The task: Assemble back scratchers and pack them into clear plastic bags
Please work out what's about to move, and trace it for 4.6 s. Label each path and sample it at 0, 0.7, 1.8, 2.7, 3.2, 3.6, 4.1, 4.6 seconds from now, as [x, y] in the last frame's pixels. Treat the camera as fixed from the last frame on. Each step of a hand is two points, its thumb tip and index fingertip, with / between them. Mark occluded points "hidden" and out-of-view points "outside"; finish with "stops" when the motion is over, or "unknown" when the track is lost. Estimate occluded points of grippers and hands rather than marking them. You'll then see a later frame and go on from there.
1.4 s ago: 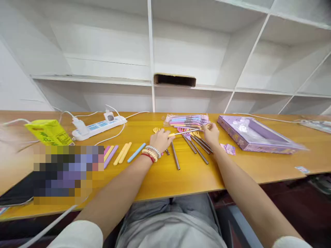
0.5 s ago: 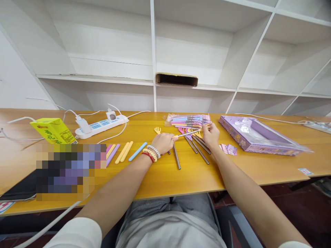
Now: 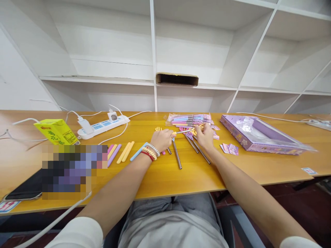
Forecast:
yellow telescopic back scratcher: [177, 134] [180, 134] [182, 138] [174, 140] [173, 134] [180, 126] [189, 124] [204, 124]
left hand: [174, 135]/[172, 137] [179, 135]/[176, 139] [178, 139]/[176, 140] [183, 142]/[181, 141] [178, 135]/[176, 136] [161, 127]/[160, 129] [151, 126]/[152, 127] [161, 127]/[161, 128]
right hand: [197, 126]/[199, 127] [192, 127]/[195, 127] [188, 139]/[190, 139] [185, 138]/[185, 133] [192, 131]/[194, 133] [225, 120]/[225, 122] [240, 119]/[237, 122] [234, 115]/[224, 121]

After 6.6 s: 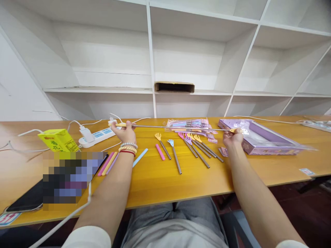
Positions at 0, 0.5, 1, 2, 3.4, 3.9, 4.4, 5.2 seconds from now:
yellow telescopic back scratcher: [180, 128] [175, 128] [172, 132] [177, 132] [166, 126] [166, 130] [169, 131] [176, 132]
left hand: [128, 121]/[114, 120] [125, 122]/[106, 125] [112, 129]/[106, 130] [166, 128]/[159, 129] [120, 125]/[110, 123] unknown
right hand: [239, 129]/[233, 129] [236, 127]/[237, 130] [236, 129]/[234, 129] [190, 132]/[190, 136] [236, 123]/[233, 129] [249, 133]/[244, 133] stops

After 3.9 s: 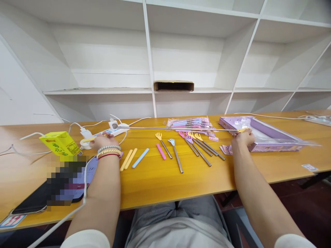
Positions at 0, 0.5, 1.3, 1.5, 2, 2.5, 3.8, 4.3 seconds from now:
yellow telescopic back scratcher: [167, 129] [170, 130] [176, 131] [177, 130] [190, 126] [228, 122] [229, 121] [221, 119]
right hand: [249, 130]/[245, 130] [249, 130]/[244, 130] [249, 131]/[245, 131] [249, 131]/[245, 132] [237, 122]/[237, 123] [204, 123]/[205, 123] [204, 122]/[204, 127] [194, 128]/[194, 131]

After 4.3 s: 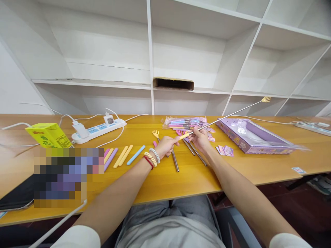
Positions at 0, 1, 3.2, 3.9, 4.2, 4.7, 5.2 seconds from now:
yellow telescopic back scratcher: [219, 120] [222, 124] [175, 129] [180, 133] [181, 129] [181, 138] [179, 137]
left hand: [180, 137]/[177, 145] [191, 147]/[185, 155] [145, 124]/[144, 131] [170, 135]/[166, 140] [174, 135]/[171, 140] [176, 147]/[171, 151] [173, 147]/[174, 142]
right hand: [193, 128]/[192, 131] [217, 123]/[212, 133] [216, 120]/[212, 125] [190, 129]/[190, 133] [191, 119]/[189, 124] [177, 140]/[178, 144] [174, 143]/[179, 148]

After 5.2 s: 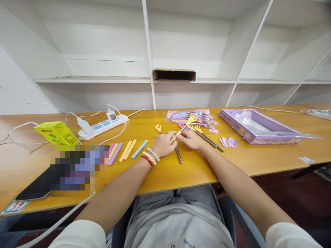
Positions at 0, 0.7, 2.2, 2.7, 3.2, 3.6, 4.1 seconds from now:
yellow telescopic back scratcher: [182, 130] [172, 125] [178, 129] [178, 128] [166, 118] [155, 114] [168, 121]
clear plastic bag: [294, 135] [294, 135] [294, 135] [280, 131] [240, 124] [180, 114] [178, 133]
left hand: [176, 139]/[177, 134] [169, 135]/[169, 136] [173, 138]/[172, 139] [173, 137]/[172, 138] [167, 128]/[166, 131] [160, 120]/[164, 121] [181, 139]/[169, 136]
right hand: [177, 136]/[181, 141] [212, 118]/[211, 118] [253, 128]/[255, 129] [252, 118]/[258, 125] unknown

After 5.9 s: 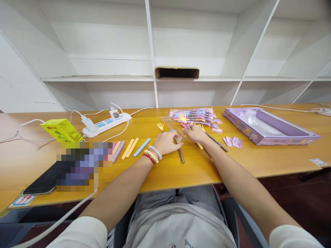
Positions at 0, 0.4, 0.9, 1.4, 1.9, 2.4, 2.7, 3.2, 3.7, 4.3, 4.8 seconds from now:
yellow telescopic back scratcher: [191, 132] [192, 131] [191, 125] [184, 127] [182, 130] [181, 131] [181, 130] [181, 130] [180, 132] [168, 127] [162, 125]
clear plastic bag: [175, 127] [171, 125] [167, 119] [151, 92] [150, 114] [146, 114] [143, 112] [143, 114] [142, 118] [138, 121] [140, 121]
left hand: [182, 143]/[179, 140] [179, 140]/[183, 142] [174, 126]/[174, 136] [171, 127]/[168, 127] [164, 121]/[163, 124] [170, 124]/[167, 124] [171, 127]/[169, 125] [178, 137]/[176, 130] [166, 121]/[164, 124] [165, 123]/[164, 125] [169, 126]/[168, 127]
right hand: [182, 130]/[188, 134] [180, 132]/[187, 132] [181, 131]/[189, 128] [178, 131]/[186, 133] [179, 130]/[184, 136] [177, 132]/[184, 138] [177, 132]/[183, 137] [177, 133]/[181, 138] [177, 135]/[179, 136] [179, 132]/[183, 133] [179, 130]/[182, 126]

